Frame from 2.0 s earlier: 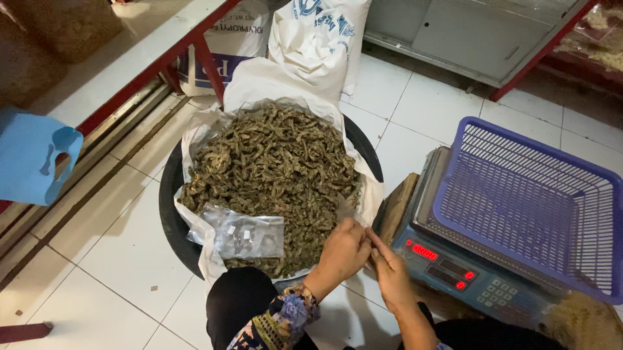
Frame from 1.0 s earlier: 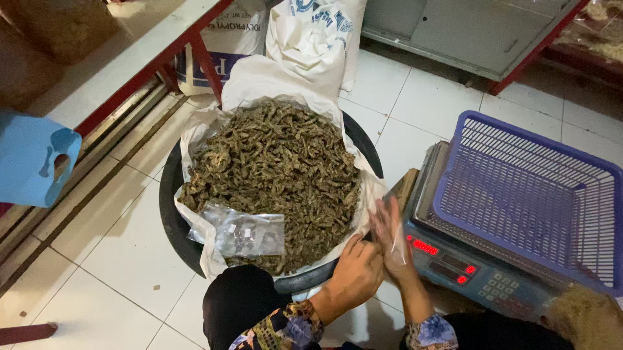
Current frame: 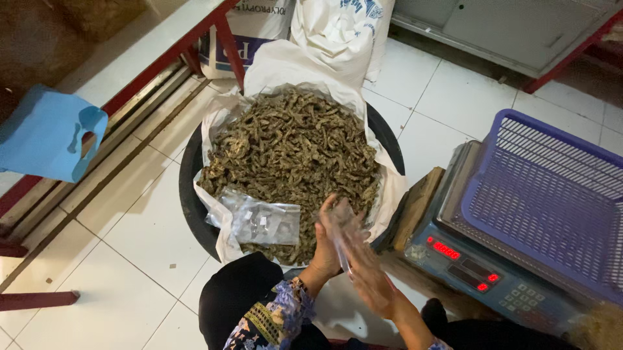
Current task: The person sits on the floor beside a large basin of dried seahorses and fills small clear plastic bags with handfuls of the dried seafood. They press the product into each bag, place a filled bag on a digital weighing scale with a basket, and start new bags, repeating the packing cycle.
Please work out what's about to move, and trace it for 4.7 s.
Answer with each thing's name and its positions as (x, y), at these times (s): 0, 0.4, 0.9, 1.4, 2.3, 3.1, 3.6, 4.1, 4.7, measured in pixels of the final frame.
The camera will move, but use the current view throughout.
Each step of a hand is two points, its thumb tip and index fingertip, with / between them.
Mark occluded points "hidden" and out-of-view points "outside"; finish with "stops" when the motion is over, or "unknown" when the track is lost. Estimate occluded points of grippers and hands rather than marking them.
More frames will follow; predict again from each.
clear plastic bag: (345, 231) (342, 235) (339, 235) (270, 187) (281, 189) (329, 192) (315, 189) (278, 188) (288, 189)
small dried seafood piece: hidden hidden hidden hidden (353, 208) (358, 201) (332, 198) hidden hidden
left hand: (314, 225)/(330, 196) (342, 220)/(329, 208) (343, 217)/(337, 209) (215, 171)/(248, 163) (222, 171)/(259, 165) (278, 167)/(305, 170) (259, 171)/(296, 168) (211, 181)/(261, 163) (220, 175)/(267, 165)
right hand: (351, 268)/(343, 236) (343, 264)/(338, 232) (337, 267)/(333, 241) (378, 203)/(373, 197) (357, 200)/(358, 192) (368, 213)/(371, 198) (385, 193)/(379, 181) (329, 181)/(338, 170) (334, 179)/(344, 178)

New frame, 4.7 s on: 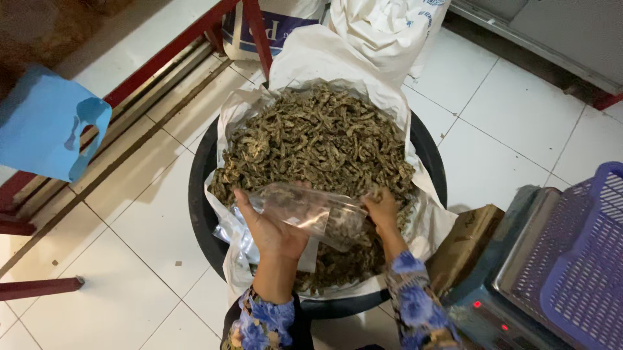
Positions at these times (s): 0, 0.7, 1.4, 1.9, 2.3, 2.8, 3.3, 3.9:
clear plastic bag: (310, 214) (341, 210) (336, 238) (333, 236) (338, 234) (363, 238) (366, 257) (382, 262)
bunch of pale dried seafood: (373, 195) (429, 253) (345, 252) (340, 251) (348, 253) (356, 247) (363, 266) (377, 256)
left hand: (233, 194)/(288, 180) (272, 190)/(306, 175) (284, 198)/(327, 183) (276, 200)/(319, 180) (300, 204)/(326, 183) (313, 218)/(311, 176) (340, 239)/(333, 205) (349, 258)/(352, 206)
right hand: (359, 191)/(371, 191) (432, 264)/(459, 260) (366, 292)/(360, 252) (367, 295)/(360, 274) (385, 284)/(384, 266) (429, 286)/(414, 276) (415, 307)/(401, 297) (418, 312)/(419, 297)

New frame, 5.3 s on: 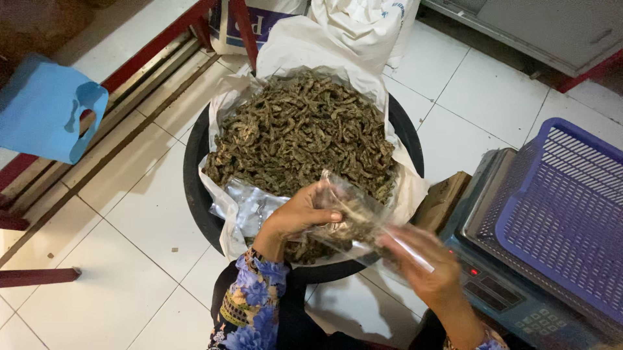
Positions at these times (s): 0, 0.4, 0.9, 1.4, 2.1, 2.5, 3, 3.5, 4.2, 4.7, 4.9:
clear plastic bag: (365, 222) (351, 219) (313, 186) (275, 178) (296, 169) (354, 199) (354, 201) (361, 217) (360, 216) (325, 182) (307, 163)
bunch of pale dried seafood: (350, 216) (343, 214) (304, 193) (270, 190) (288, 171) (335, 189) (342, 193) (343, 206) (345, 208) (312, 184) (296, 173)
slender dried seafood piece: hidden hidden hidden hidden hidden (462, 220) (441, 232) (394, 241) (372, 239) hidden hidden
left hand: (338, 216)/(342, 194) (327, 210)/(332, 191) (264, 187)/(275, 167) (224, 191)/(244, 172) (252, 187)/(260, 169) (315, 194)/(319, 175) (320, 191)/(322, 179) (333, 202)/(336, 187) (332, 201)/(334, 187) (284, 167)/(296, 164) (251, 167)/(282, 157)
right hand: (393, 248)/(385, 234) (388, 257)/(374, 232) (460, 185)/(450, 174) (339, 190)/(346, 183) (360, 188)/(361, 183) (474, 231)/(479, 217) (460, 244)/(461, 230) (422, 249)/(412, 233) (388, 248)/(391, 233) (371, 193)/(360, 183) (423, 144)/(418, 141)

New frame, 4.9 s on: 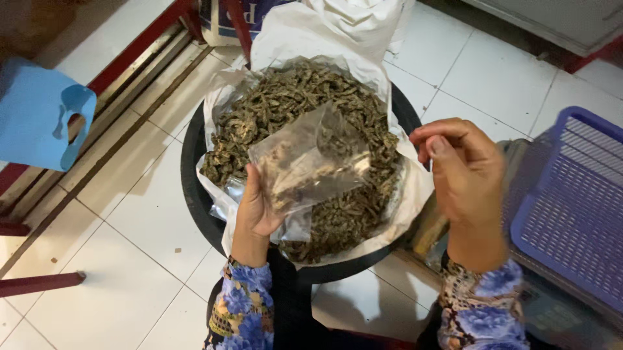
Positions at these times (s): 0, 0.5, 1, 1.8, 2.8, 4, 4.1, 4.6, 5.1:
clear plastic bag: (308, 161) (275, 153) (289, 154) (361, 194) (327, 182) (289, 155) (293, 154) (344, 176) (354, 184)
bunch of pale dried seafood: (297, 173) (274, 171) (287, 165) (348, 189) (319, 187) (287, 163) (290, 160) (333, 175) hidden
clump of dried seafood: hidden hidden hidden hidden hidden hidden (352, 184) (454, 177) (394, 183)
left hand: (250, 169)/(282, 156) (227, 180)/(255, 159) (238, 175)/(259, 167) (329, 190)/(329, 169) (279, 179)/(294, 161) (237, 174)/(256, 151) (245, 168)/(262, 152) (309, 173)/(318, 162) (320, 177)/(327, 168)
right hand: (432, 142)/(426, 138) (325, 177)/(332, 154) (338, 181)/(345, 173) (413, 214)/(415, 200) (464, 181)/(446, 179) (336, 168)/(335, 163) (345, 175)/(344, 169) (443, 192)/(456, 158) (411, 188)/(397, 169)

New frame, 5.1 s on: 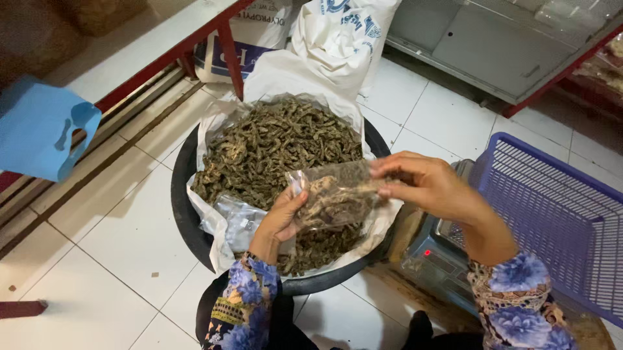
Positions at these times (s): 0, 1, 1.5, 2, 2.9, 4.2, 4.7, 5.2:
clear plastic bag: (336, 194) (322, 197) (272, 175) (274, 167) (351, 207) (364, 209) (358, 212) (355, 221)
clump of dried seafood: hidden hidden hidden hidden (409, 203) (388, 207) hidden hidden
left hand: (305, 191)/(311, 185) (297, 200)/(301, 179) (227, 194)/(244, 172) (232, 188)/(246, 170) (326, 207)/(323, 186) (341, 215)/(338, 196) (331, 208)/(338, 198) (332, 213)/(340, 200)
right hand: (384, 190)/(372, 176) (352, 197)/(334, 185) (327, 164)/(325, 158) (304, 203)/(307, 193) (408, 212)/(412, 198) (399, 204)/(395, 186) (398, 211)/(389, 196) (402, 234)/(370, 206)

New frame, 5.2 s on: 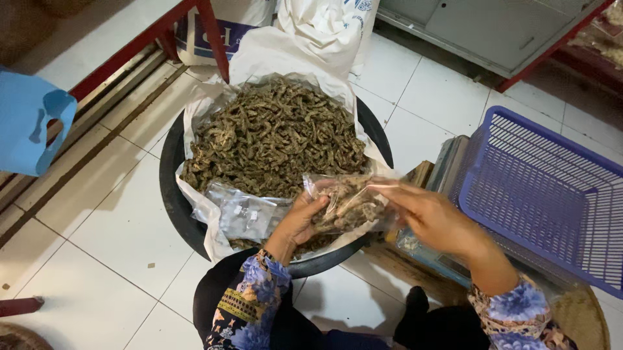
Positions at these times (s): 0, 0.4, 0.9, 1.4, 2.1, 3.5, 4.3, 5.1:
clear plastic bag: (350, 203) (335, 196) (283, 171) (255, 172) (322, 180) (288, 162) (339, 190) (347, 199)
slender dried seafood piece: hidden hidden hidden (328, 192) (434, 170) hidden hidden hidden
slender dried seafood piece: hidden hidden hidden hidden hidden hidden (408, 175) (384, 207)
left hand: (327, 196)/(334, 183) (298, 203)/(310, 172) (238, 196)/(261, 176) (222, 200)/(251, 176) (295, 188)/(298, 166) (248, 184)/(272, 167) (312, 194)/(314, 174) (320, 196)/(326, 180)
right hand: (398, 214)/(365, 188) (377, 199)/(350, 171) (397, 143)/(390, 138) (317, 208)/(316, 199) (435, 180)/(451, 166) (289, 190)/(283, 183) (432, 171)/(448, 165) (399, 225)/(394, 215)

